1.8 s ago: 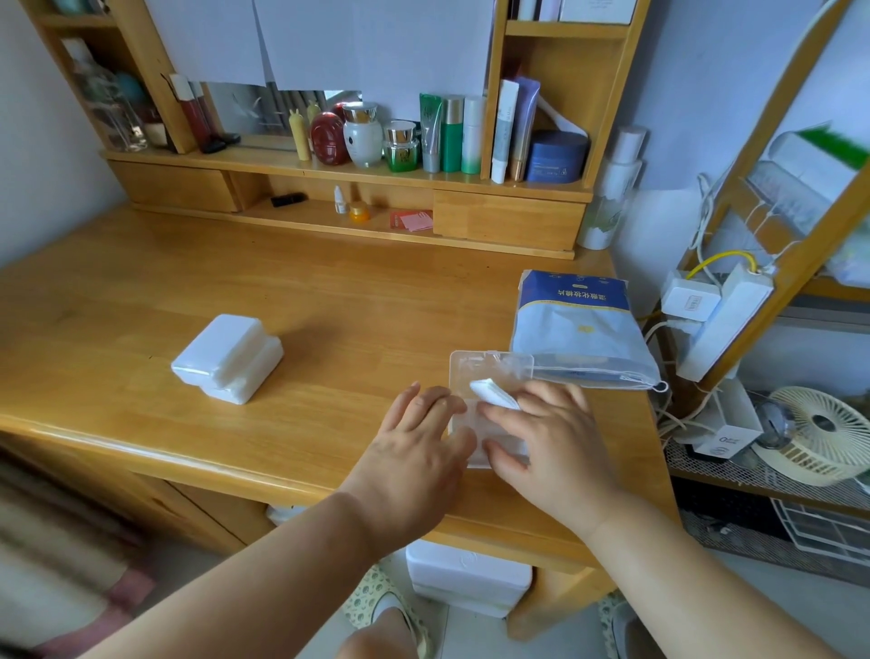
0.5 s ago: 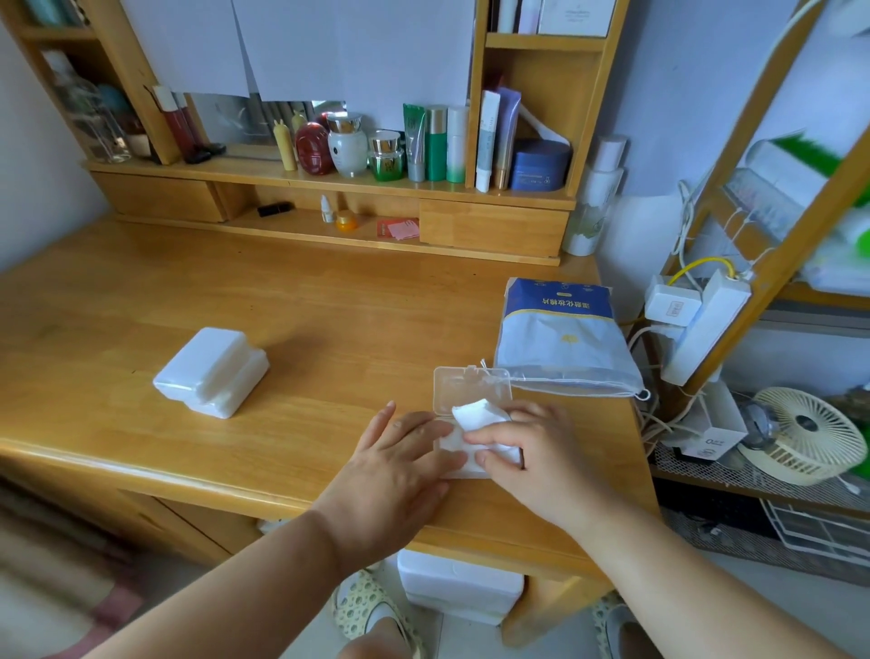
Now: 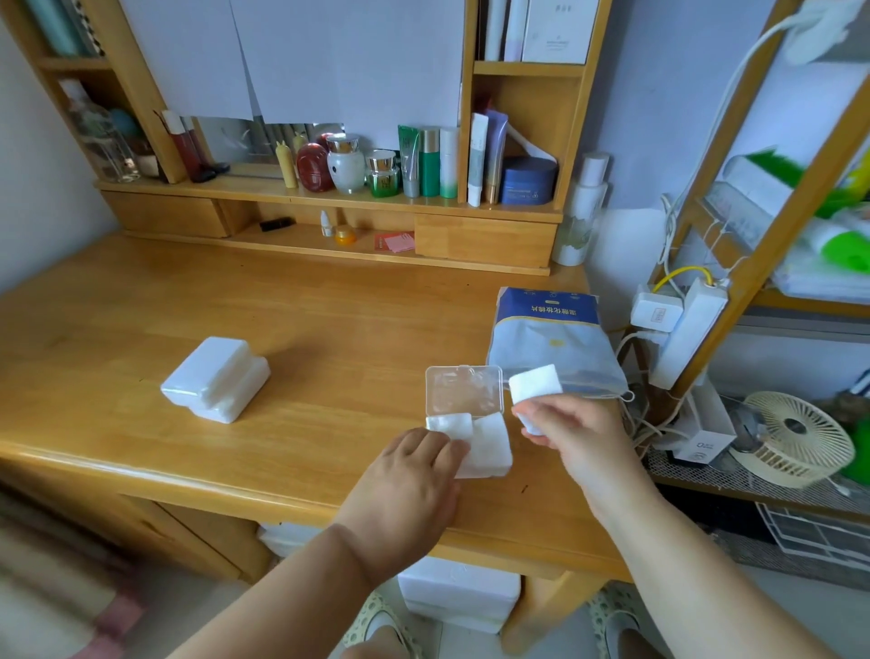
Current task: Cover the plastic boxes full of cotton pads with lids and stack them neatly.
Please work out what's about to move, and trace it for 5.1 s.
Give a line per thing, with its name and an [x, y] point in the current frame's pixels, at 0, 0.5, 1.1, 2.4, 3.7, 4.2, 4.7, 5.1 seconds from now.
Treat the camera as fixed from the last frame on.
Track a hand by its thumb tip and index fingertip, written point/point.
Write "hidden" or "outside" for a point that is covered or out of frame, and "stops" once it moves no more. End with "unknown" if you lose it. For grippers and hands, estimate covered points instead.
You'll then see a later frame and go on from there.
clear plastic box with hinged lid: [468, 423] [468, 423] [468, 423] [468, 423] [457, 430] [455, 433] [505, 423] [533, 469]
small wad of white cotton pads: [536, 390] [488, 419] [493, 419] [468, 436] [475, 444] [469, 451] hidden hidden
left hand: [449, 485]/[460, 467] [462, 472]/[460, 468] [453, 499]/[457, 478] [452, 501]/[462, 478] [468, 485]/[470, 466] [448, 437]/[419, 454] [497, 434]/[482, 413] [551, 483]/[560, 459]
right hand: [523, 404]/[511, 409] [485, 442]/[473, 429] [490, 447]/[474, 437] [483, 420]/[471, 409] [481, 429]/[492, 406] [480, 428]/[489, 434] [509, 426]/[498, 408] [554, 475]/[533, 440]

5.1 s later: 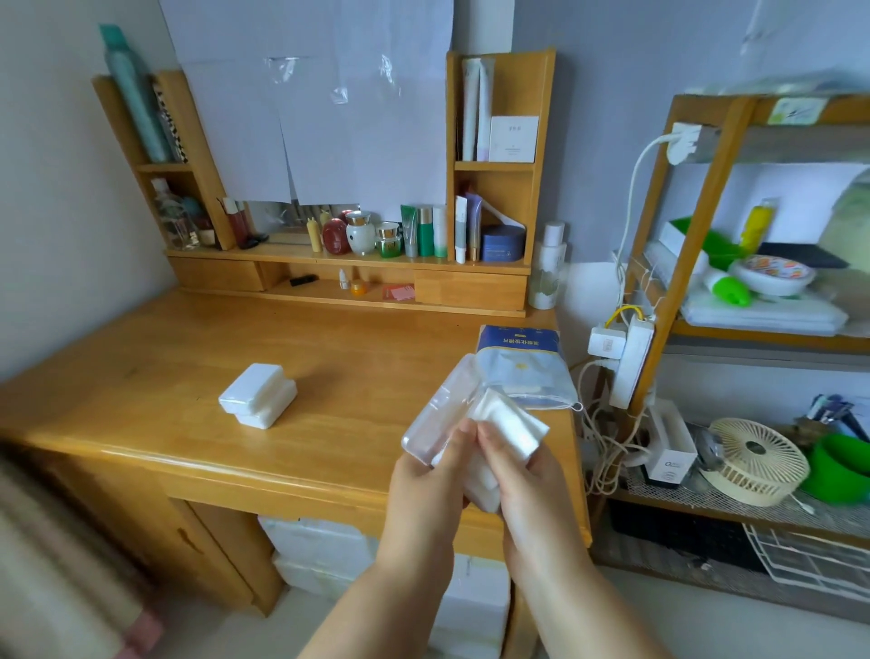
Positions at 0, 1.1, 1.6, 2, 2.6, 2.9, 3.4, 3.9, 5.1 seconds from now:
clear plastic box with hinged lid: [474, 428] [490, 441] [480, 457] [488, 495] [469, 516] [467, 541] [459, 572] [455, 587] [466, 460]
left hand: [475, 422]/[483, 411] [476, 465]/[508, 470] [473, 494]/[499, 486] [479, 484]/[464, 403] [440, 456]/[470, 447] [440, 478]/[469, 475] [485, 495]/[495, 455] [483, 478]/[489, 472] [435, 464]/[460, 466]
right hand: [478, 420]/[474, 408] [517, 417]/[506, 416] [507, 430]/[501, 441] [478, 460]/[485, 463] [456, 484]/[494, 494] [460, 490]/[472, 492] [445, 505]/[436, 488] [451, 516]/[452, 527] [491, 470]/[523, 440]

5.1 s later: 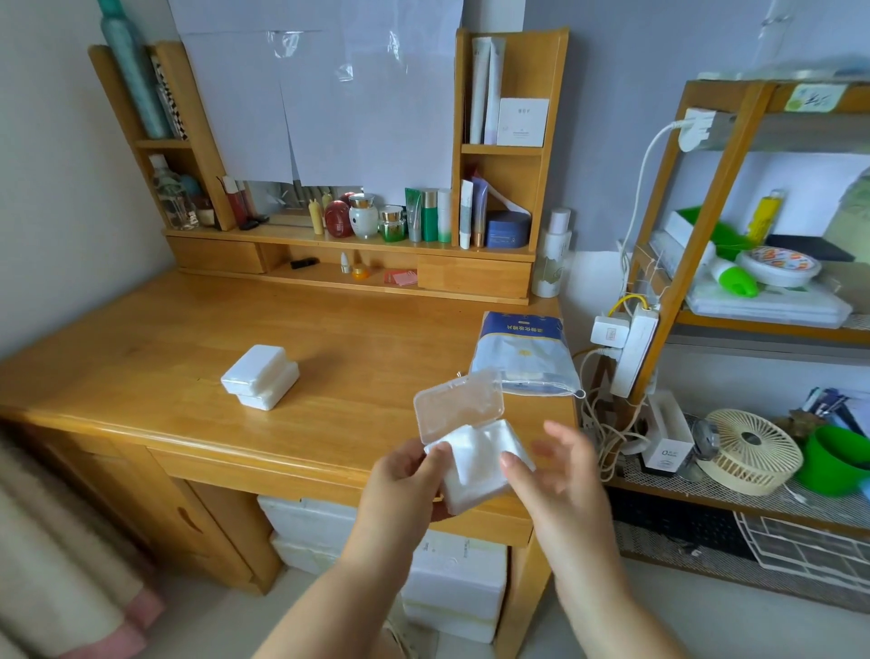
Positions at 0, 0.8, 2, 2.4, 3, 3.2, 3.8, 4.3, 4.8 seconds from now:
clear plastic box with hinged lid: [472, 442] [476, 440] [473, 435] [463, 440] [442, 410] [435, 404] stops
left hand: [441, 446]/[466, 447] [444, 432]/[462, 461] [461, 470]/[494, 453] [450, 495]/[482, 459] [423, 422]/[430, 423] [411, 418]/[428, 397] [471, 411]/[482, 397] [494, 358]/[517, 341] [493, 351]/[518, 343]
right hand: [497, 452]/[529, 424] [466, 475]/[474, 450] [447, 506]/[461, 450] [438, 507]/[451, 455] [426, 445]/[427, 422] [419, 453]/[420, 427] [516, 417]/[517, 393] [536, 379]/[525, 350] [533, 368]/[523, 359]

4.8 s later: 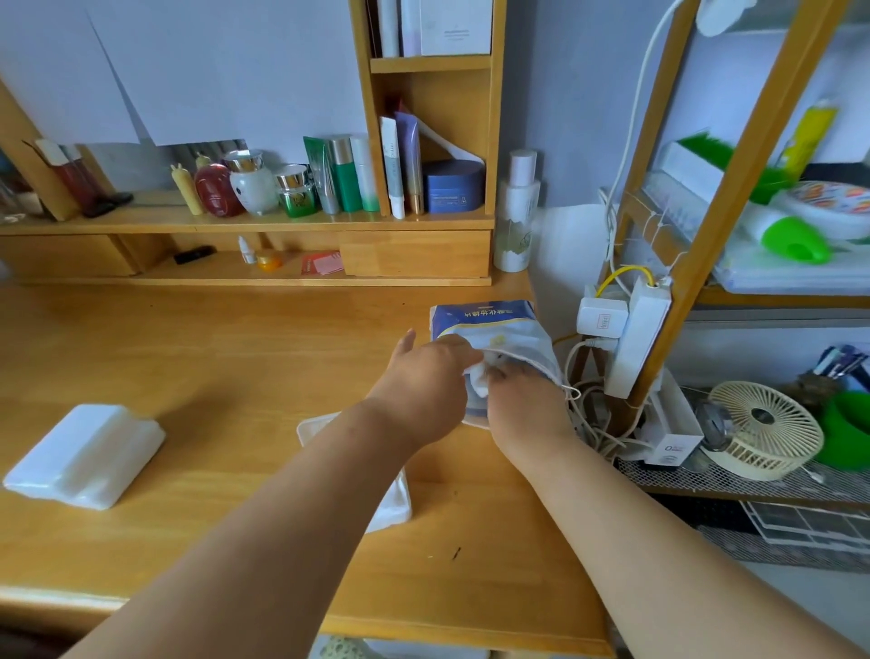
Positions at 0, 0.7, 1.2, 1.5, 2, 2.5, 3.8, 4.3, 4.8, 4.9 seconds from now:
stack of white cotton pads: [480, 379] [532, 478] outside outside [480, 589] [293, 536] [335, 525] [371, 561] [349, 466] [352, 467]
thin bunch of white cotton pads: hidden hidden hidden hidden hidden [493, 443] [483, 396] stops
left hand: [444, 375]/[480, 356] [544, 531]/[533, 501] outside/[540, 648] [491, 630]/[519, 655] [464, 596]/[464, 614] [272, 542]/[241, 536] [309, 534]/[318, 521] [351, 548]/[352, 565] [316, 466]/[320, 473] [324, 461]/[330, 470]
right hand: [504, 385]/[490, 370] [573, 474]/[507, 459] outside outside [488, 614]/[470, 628] [507, 442]/[496, 424] [391, 458]/[395, 430] [376, 548]/[369, 547] [370, 444]/[386, 425] [367, 438]/[384, 424]

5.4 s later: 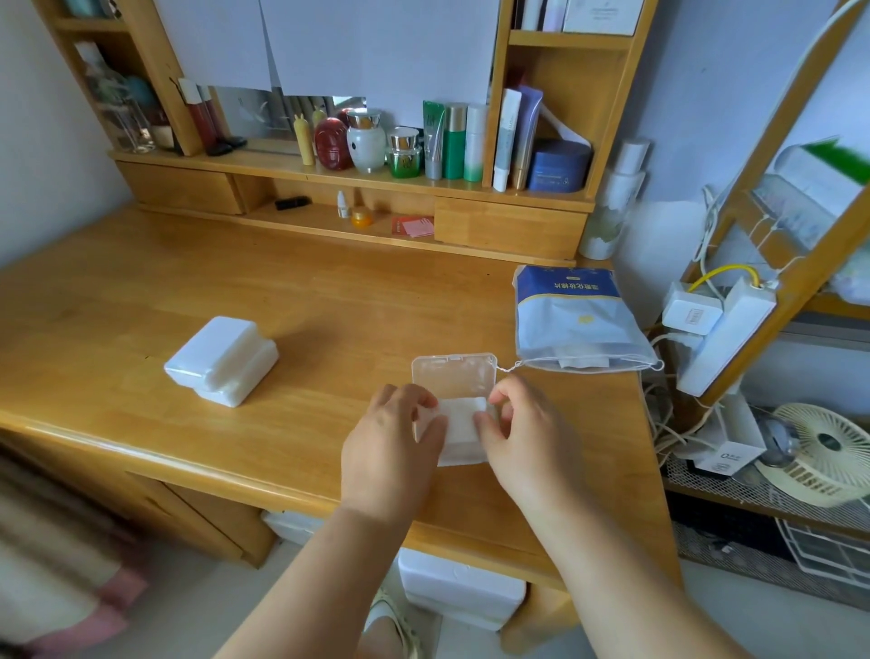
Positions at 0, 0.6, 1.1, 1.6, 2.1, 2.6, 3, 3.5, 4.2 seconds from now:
clear plastic box with hinged lid: [455, 409] [473, 411] [540, 468] [540, 498] [529, 480] [506, 468] [517, 496] [554, 580] [591, 621]
stack of white cotton pads: [459, 420] [473, 429] [528, 493] [534, 533] [522, 520] [497, 501] [507, 527] hidden hidden
left hand: [443, 412]/[432, 398] [453, 417]/[452, 402] [522, 453]/[529, 451] [494, 490]/[533, 498] [462, 467]/[523, 495] [527, 537]/[525, 520] [552, 556]/[531, 520] [551, 589]/[582, 539] outside/[616, 584]
right hand: [477, 406]/[491, 399] [499, 411]/[499, 399] [589, 445]/[560, 418] [567, 457]/[541, 494] [534, 467]/[531, 507] [513, 453]/[506, 488] [510, 489]/[509, 515] [547, 526]/[533, 521] [584, 501]/[562, 494]

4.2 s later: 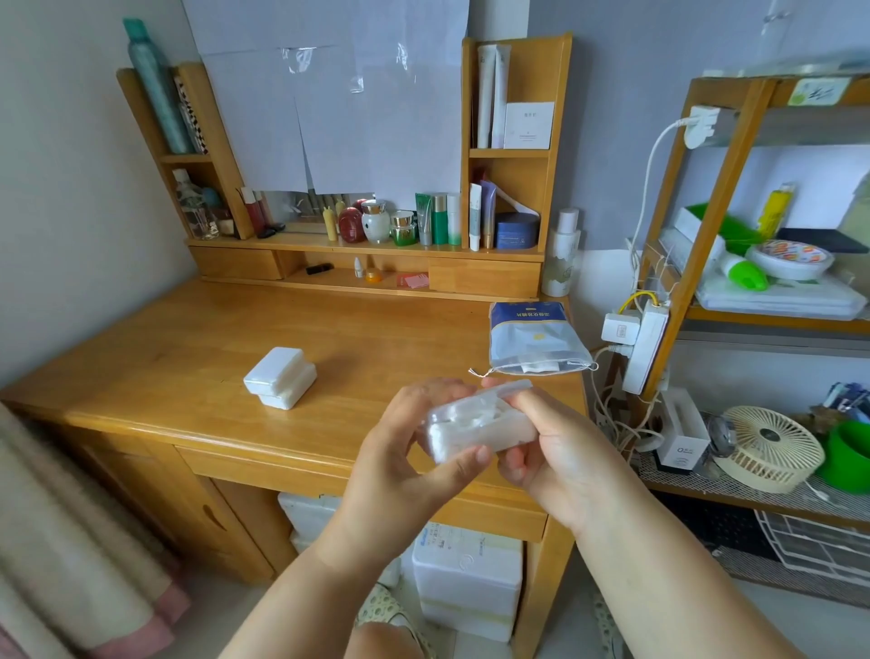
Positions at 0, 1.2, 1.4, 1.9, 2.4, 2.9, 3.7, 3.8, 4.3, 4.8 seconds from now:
clear plastic box with hinged lid: [478, 423] [469, 437] [473, 439] [492, 429] [498, 427] [500, 427] [503, 429] [500, 432] [505, 441] [506, 443]
left hand: [496, 451]/[480, 395] [500, 459]/[475, 416] [504, 459]/[480, 421] [499, 456]/[475, 394] [497, 443]/[491, 388] [470, 444]/[481, 406] [475, 452]/[493, 402] [510, 466]/[495, 403] [508, 468]/[490, 416] [511, 484]/[493, 410]
right hand: [490, 396]/[477, 390] [494, 435]/[477, 411] [500, 436]/[483, 418] [523, 414]/[504, 401] [528, 410]/[510, 395] [518, 414]/[510, 385] [517, 406]/[508, 399] [517, 408]/[507, 403] [525, 407]/[514, 412] [538, 403]/[513, 414]

